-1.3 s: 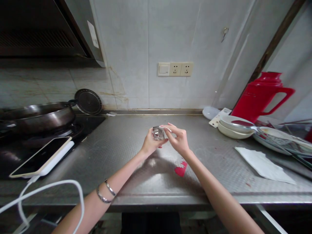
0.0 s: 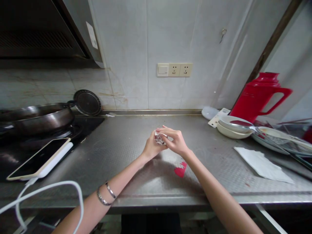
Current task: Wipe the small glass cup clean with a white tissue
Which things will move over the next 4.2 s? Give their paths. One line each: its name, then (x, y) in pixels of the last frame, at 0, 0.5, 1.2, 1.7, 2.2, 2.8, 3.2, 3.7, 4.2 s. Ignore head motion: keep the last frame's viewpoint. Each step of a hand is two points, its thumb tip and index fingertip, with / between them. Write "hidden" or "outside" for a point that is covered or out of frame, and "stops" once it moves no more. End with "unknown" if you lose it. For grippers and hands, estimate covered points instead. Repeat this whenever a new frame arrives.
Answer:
small clear glass cup: (160, 138) (160, 136) (158, 133) (156, 131) (156, 132) (153, 130) (156, 131) (160, 131) hidden
small folded white tissue: (160, 135) (163, 128) (164, 129) (161, 133) (166, 127) (160, 128) (161, 126) (166, 124) (163, 126)
left hand: (170, 146)/(163, 131) (171, 142)/(163, 132) (167, 137)/(162, 134) (166, 135)/(161, 132) (166, 137)/(159, 132) (162, 132)/(159, 132) (163, 133)/(161, 133) (164, 146)/(154, 121) unknown
right hand: (161, 136)/(155, 137) (166, 128)/(161, 126) (169, 128)/(163, 126) (162, 136)/(155, 133) (172, 124)/(167, 128) (163, 140)/(157, 124) (156, 143)/(157, 124) (160, 133)/(160, 123) (164, 126)/(159, 128)

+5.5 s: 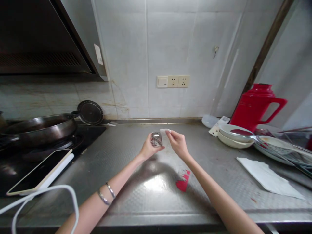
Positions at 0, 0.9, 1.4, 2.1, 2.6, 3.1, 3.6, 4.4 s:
small clear glass cup: (156, 140) (157, 144) (154, 142) (160, 146) (158, 145) (159, 145) stops
small folded white tissue: (164, 133) (162, 137) (161, 137) (163, 136) (159, 140) (160, 139) (161, 139) (164, 137)
left hand: (165, 148)/(158, 137) (164, 153)/(157, 140) (159, 151)/(154, 138) (166, 156)/(159, 141) (166, 154)/(159, 140) (168, 155)/(161, 141) (166, 153)/(161, 140) (169, 154)/(162, 141)
right hand: (167, 133)/(163, 137) (164, 139)/(159, 138) (164, 139)/(159, 138) (165, 136)/(165, 142) (163, 144)/(156, 140) (165, 141)/(158, 137) (165, 143)/(157, 139) (165, 138)/(160, 137)

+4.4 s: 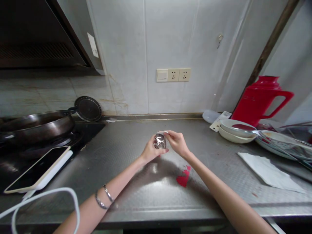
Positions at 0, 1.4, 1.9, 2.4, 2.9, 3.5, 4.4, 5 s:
small clear glass cup: (160, 141) (157, 140) (157, 139) (154, 137) (156, 139) (155, 138) stops
small folded white tissue: (163, 133) (154, 141) (161, 134) (163, 131) (157, 132) (160, 132) (161, 123) (161, 121)
left hand: (169, 150)/(162, 137) (164, 146)/(160, 140) (165, 145)/(159, 138) (162, 141)/(157, 138) (162, 139)/(161, 141) (164, 149)/(155, 130) (163, 146)/(155, 132) (164, 144)/(155, 133)
right hand: (165, 134)/(160, 133) (162, 142)/(153, 140) (166, 135)/(160, 134) (168, 133)/(164, 134) (159, 147)/(155, 131) (158, 137)/(156, 132) (162, 125)/(163, 132) (162, 122)/(166, 130)

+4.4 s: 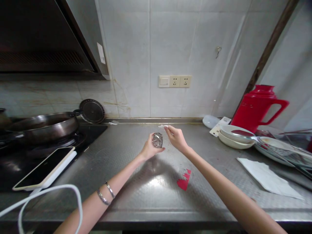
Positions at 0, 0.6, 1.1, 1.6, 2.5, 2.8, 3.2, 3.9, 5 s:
small folded white tissue: (164, 127) (164, 125) (158, 136) (161, 140) (164, 134) (166, 133) (164, 133) (166, 136) (157, 146)
left hand: (165, 149)/(157, 135) (166, 147)/(158, 136) (165, 146)/(160, 137) (166, 147)/(159, 138) (169, 147)/(162, 139) (168, 155)/(157, 132) (168, 153)/(160, 136) (166, 154)/(158, 138) (167, 154)/(160, 142)
right hand: (165, 129)/(165, 136) (165, 125)/(168, 133) (162, 139)/(154, 135) (166, 143)/(159, 139) (161, 139)/(159, 135) (163, 140)/(161, 136) (164, 134)/(162, 138) (167, 138)/(164, 144) (162, 150)/(155, 147)

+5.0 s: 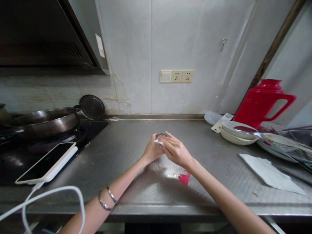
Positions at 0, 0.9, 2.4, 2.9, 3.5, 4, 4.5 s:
small clear glass cup: (160, 138) (163, 141) hidden (163, 143) (161, 142) (159, 145) (162, 142)
small folded white tissue: (158, 141) (165, 137) (164, 142) (167, 137) (166, 139) (159, 138) (162, 148)
right hand: (164, 145)/(157, 142) (169, 140)/(162, 136) (169, 149)/(162, 144) (169, 135)/(168, 144) (168, 139)/(162, 138) (163, 143)/(157, 136) (172, 160)/(161, 153)

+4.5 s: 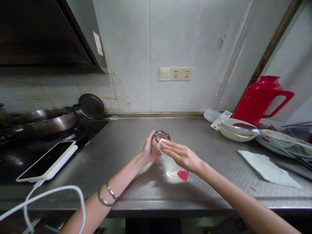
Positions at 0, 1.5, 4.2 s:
small folded white tissue: (160, 144) (167, 133) (161, 148)
left hand: (154, 131)/(165, 140) (157, 130)/(170, 144) (162, 136)/(167, 141)
right hand: (170, 156)/(160, 149) (172, 136)/(165, 132) (173, 161)/(161, 157)

